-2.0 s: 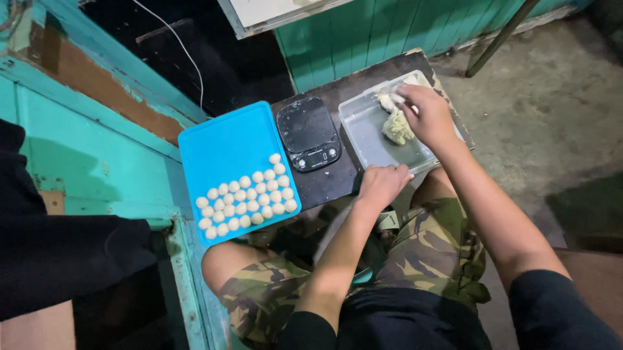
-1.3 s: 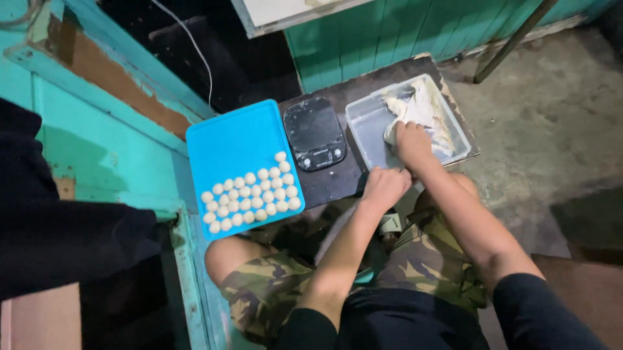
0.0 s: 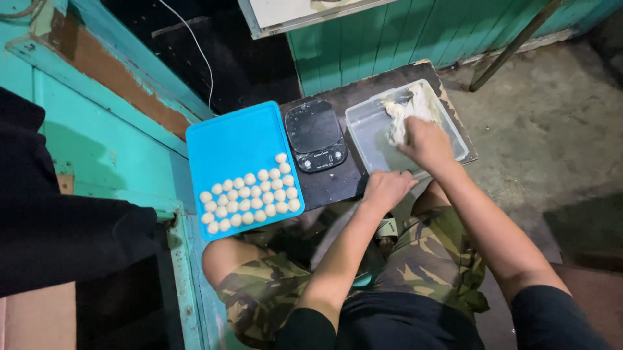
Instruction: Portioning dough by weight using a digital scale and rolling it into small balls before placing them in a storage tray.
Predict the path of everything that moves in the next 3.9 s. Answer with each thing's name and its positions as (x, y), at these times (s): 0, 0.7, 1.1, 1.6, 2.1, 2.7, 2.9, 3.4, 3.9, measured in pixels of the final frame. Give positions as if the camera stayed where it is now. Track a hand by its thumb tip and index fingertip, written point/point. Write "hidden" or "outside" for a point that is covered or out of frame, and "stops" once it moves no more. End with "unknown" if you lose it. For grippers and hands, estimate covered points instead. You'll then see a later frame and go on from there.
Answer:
large dough lump: (399, 131) (379, 140) (380, 152) (378, 148) (376, 153) (373, 147) (376, 147) (379, 158) (385, 105)
right hand: (398, 144)/(407, 128) (385, 136)/(383, 112) (391, 155)/(388, 149) (377, 136)/(380, 138) (363, 127)/(373, 147) (366, 138)/(370, 132) (374, 133)/(375, 113) (372, 162)/(375, 144) (398, 118)/(395, 101)

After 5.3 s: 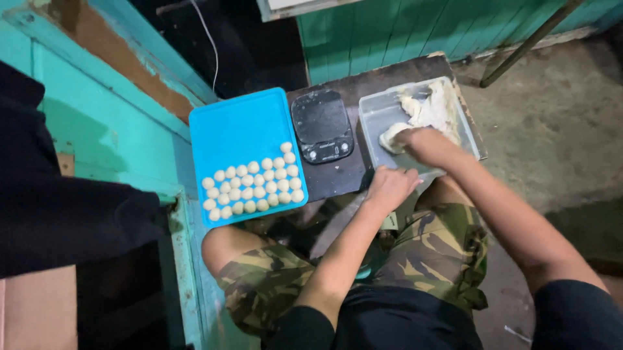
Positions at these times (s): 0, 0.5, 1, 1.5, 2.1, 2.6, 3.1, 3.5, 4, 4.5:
large dough lump: (394, 137) (392, 138) (419, 72) (382, 125) (433, 79) (381, 130) (378, 124) (382, 136) (397, 138) (459, 64)
left hand: (421, 181)/(409, 181) (419, 180)/(408, 182) (420, 180)/(406, 182) (416, 180)/(405, 184) (419, 180)/(407, 181) (420, 180)/(408, 182) (409, 187)/(403, 189) (419, 181)/(409, 182) stops
right hand: (401, 148)/(398, 141) (400, 148)/(407, 134) (431, 94)/(425, 83) (379, 137)/(403, 132) (427, 95)/(444, 80) (409, 149)/(404, 144) (374, 128)/(374, 119) (391, 149)/(389, 135) (400, 145)/(394, 115) (456, 84)/(458, 78)

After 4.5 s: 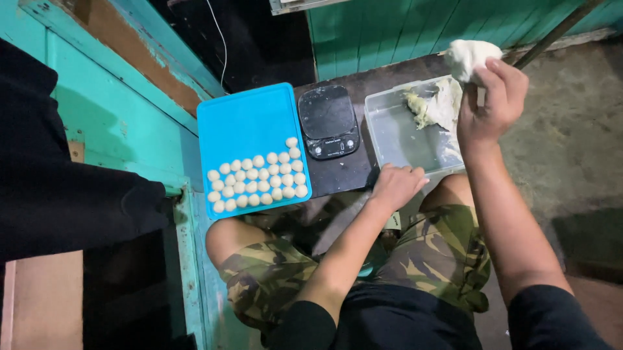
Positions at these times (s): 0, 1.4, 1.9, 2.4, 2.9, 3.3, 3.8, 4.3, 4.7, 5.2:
large dough lump: (471, 59) (407, 138) (408, 134) (404, 135) stops
small dough portion: hidden hidden (439, 139) (377, 159) (317, 112) (322, 114) stops
left hand: (427, 178)/(414, 177) (417, 163)/(407, 131) (414, 138)/(416, 125) (368, 155)/(362, 152) (329, 117)/(323, 110) (387, 168)/(383, 158) (402, 193)/(398, 175) (407, 151)/(416, 130) (409, 146)/(412, 127) (387, 126)/(385, 127)
right hand: (468, 80)/(470, 74) (433, 156)/(432, 151) (453, 149)/(448, 137) (414, 160)/(422, 141) (406, 166)/(413, 148) (412, 169)/(407, 161) (413, 152)/(423, 140) (418, 139)/(418, 139) (430, 126)/(417, 125) (423, 126)/(420, 117)

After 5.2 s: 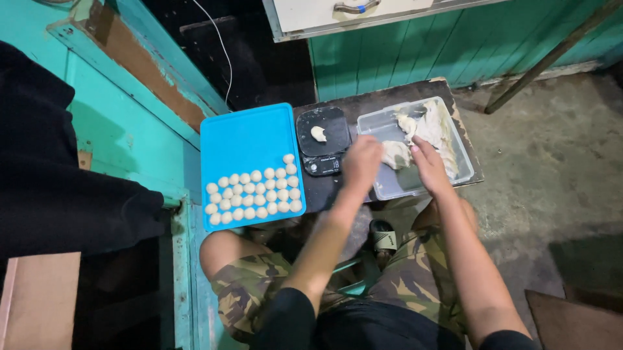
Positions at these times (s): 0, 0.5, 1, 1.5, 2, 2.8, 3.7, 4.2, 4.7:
left hand: (380, 146)/(378, 146) (319, 134)/(314, 134) (297, 122)/(292, 138) (324, 133)/(313, 119) (326, 140)/(322, 126) (319, 266)/(346, 235) (357, 281)/(359, 256) (328, 324)/(335, 311) outside
right hand: (414, 146)/(412, 138) (395, 154)/(412, 135) (402, 162)/(406, 149) (407, 153)/(410, 160) (395, 161)/(404, 168) (342, 284)/(333, 227) (347, 320)/(341, 253) outside/(293, 293) (324, 299)/(307, 266)

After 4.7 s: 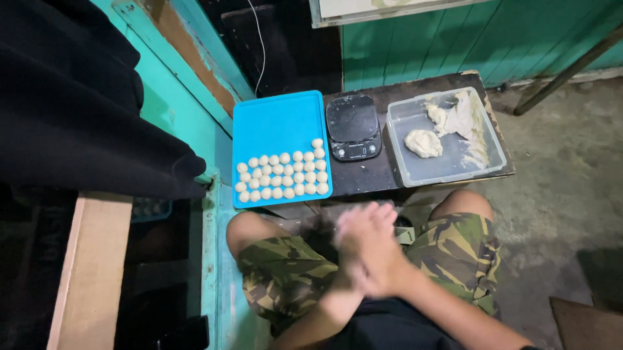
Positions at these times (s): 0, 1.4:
left hand: (340, 347)/(344, 344) (310, 140)/(309, 143)
right hand: (351, 270)/(334, 240) (388, 218)/(396, 233)

